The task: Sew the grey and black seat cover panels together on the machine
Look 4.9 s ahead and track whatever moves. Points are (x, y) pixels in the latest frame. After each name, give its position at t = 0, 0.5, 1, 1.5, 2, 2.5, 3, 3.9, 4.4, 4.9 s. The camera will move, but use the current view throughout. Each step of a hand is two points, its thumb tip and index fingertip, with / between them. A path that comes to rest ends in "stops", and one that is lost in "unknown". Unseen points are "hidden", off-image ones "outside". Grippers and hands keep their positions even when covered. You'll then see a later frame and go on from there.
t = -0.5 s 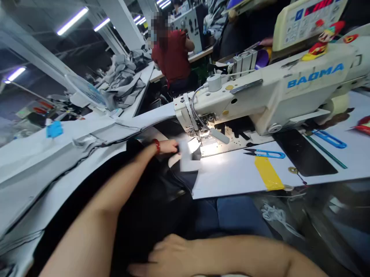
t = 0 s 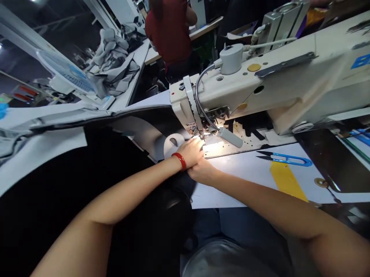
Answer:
grey and black seat cover: (98, 173) (121, 172) (124, 167) (130, 166) (132, 176) (136, 178) (139, 187) (142, 188) (145, 185) (146, 181)
left hand: (203, 152)/(204, 145) (198, 149)/(198, 152) (201, 144)/(200, 146) (201, 146)/(202, 149) (199, 148)/(203, 150) (200, 150)/(204, 149) (199, 147)/(204, 146) (201, 143)/(202, 144) (201, 142)/(201, 144) (192, 142)/(196, 139)
right hand: (184, 166)/(190, 161) (214, 174)/(203, 176) (205, 166)/(199, 167) (195, 166)/(192, 163) (197, 170)/(194, 166) (199, 166)/(197, 168) (212, 174)/(203, 177) (208, 159)/(203, 149) (208, 150)/(204, 148) (225, 137)/(225, 132)

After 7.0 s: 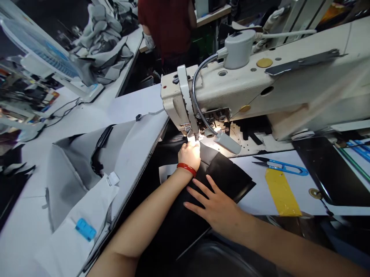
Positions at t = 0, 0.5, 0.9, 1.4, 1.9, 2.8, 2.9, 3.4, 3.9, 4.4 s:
grey and black seat cover: (133, 181) (138, 159) (140, 142) (141, 136) (140, 134) (147, 128) (147, 129) (143, 125) (142, 123) (144, 120)
left hand: (195, 150)/(198, 147) (196, 147)/(198, 146) (195, 146)/(197, 148) (188, 147)/(196, 142) (191, 156)/(195, 161) (192, 149)/(194, 151) (193, 149)/(196, 152) (186, 149)/(194, 152) (186, 144)/(195, 145) (190, 139)/(193, 142)
right hand: (200, 223)/(185, 204) (170, 199)/(165, 185) (157, 172)/(155, 164) (218, 151)/(214, 139) (173, 193)/(168, 190) (172, 190)/(175, 173) (172, 186)/(176, 171) (194, 164)/(191, 163) (196, 156)/(194, 156) (196, 151)/(194, 149)

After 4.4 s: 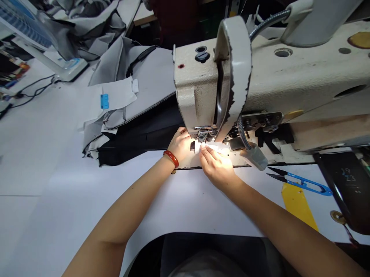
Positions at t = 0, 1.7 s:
grey and black seat cover: (139, 112) (4, 138)
left hand: (195, 139)/(198, 142) outside
right hand: (203, 155)/(199, 152) (158, 177)/(150, 174)

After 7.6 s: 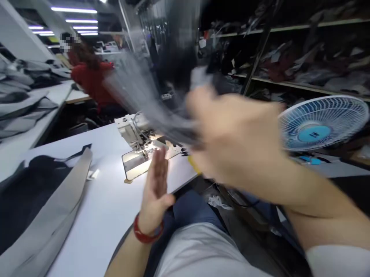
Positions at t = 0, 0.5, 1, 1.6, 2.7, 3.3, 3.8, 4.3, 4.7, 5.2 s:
stack of curved grey and black fabric pieces: (168, 77) (130, 169) (112, 213) (63, 229) (79, 228) (85, 217) (90, 217) (98, 205) (104, 199) (106, 198)

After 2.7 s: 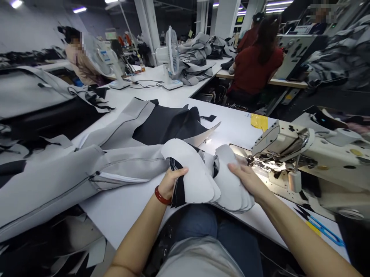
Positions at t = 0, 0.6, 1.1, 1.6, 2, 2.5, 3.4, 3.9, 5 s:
stack of curved grey and black fabric pieces: (208, 177) (217, 176) (213, 175) (220, 173) (225, 173) (228, 175) (227, 177) (229, 177) (230, 183)
left hand: (190, 169)/(189, 163) (159, 156)/(170, 150) (217, 167)/(217, 167) (227, 171)/(226, 167) (237, 179)/(228, 167) (239, 181)/(229, 167) (239, 183)/(229, 169) (243, 183)/(232, 170) (245, 179)/(239, 173)
right hand: (226, 164)/(223, 169) (252, 172)/(249, 171) (223, 173)/(213, 169) (236, 182)/(230, 173) (242, 184)/(236, 175) (248, 186)/(242, 183) (244, 188)/(244, 184) (249, 189)/(244, 185) (257, 189)/(248, 186)

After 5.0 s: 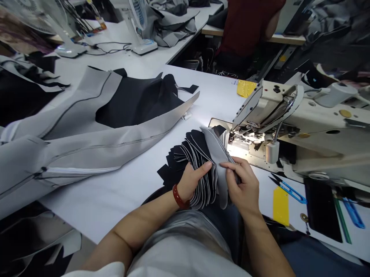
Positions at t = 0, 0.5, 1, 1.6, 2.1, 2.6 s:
stack of curved grey and black fabric pieces: (199, 165) (201, 165) (199, 166) (206, 168) stops
left hand: (213, 161)/(212, 152) (208, 168)/(211, 161) (212, 162)/(215, 158) (222, 172)/(224, 164) (222, 169)/(227, 160) (219, 167)/(226, 162)
right hand: (228, 169)/(220, 166) (238, 161)/(240, 163) (214, 171)/(221, 161) (229, 175)/(227, 169) (234, 172)/(229, 170) (238, 172)/(232, 172)

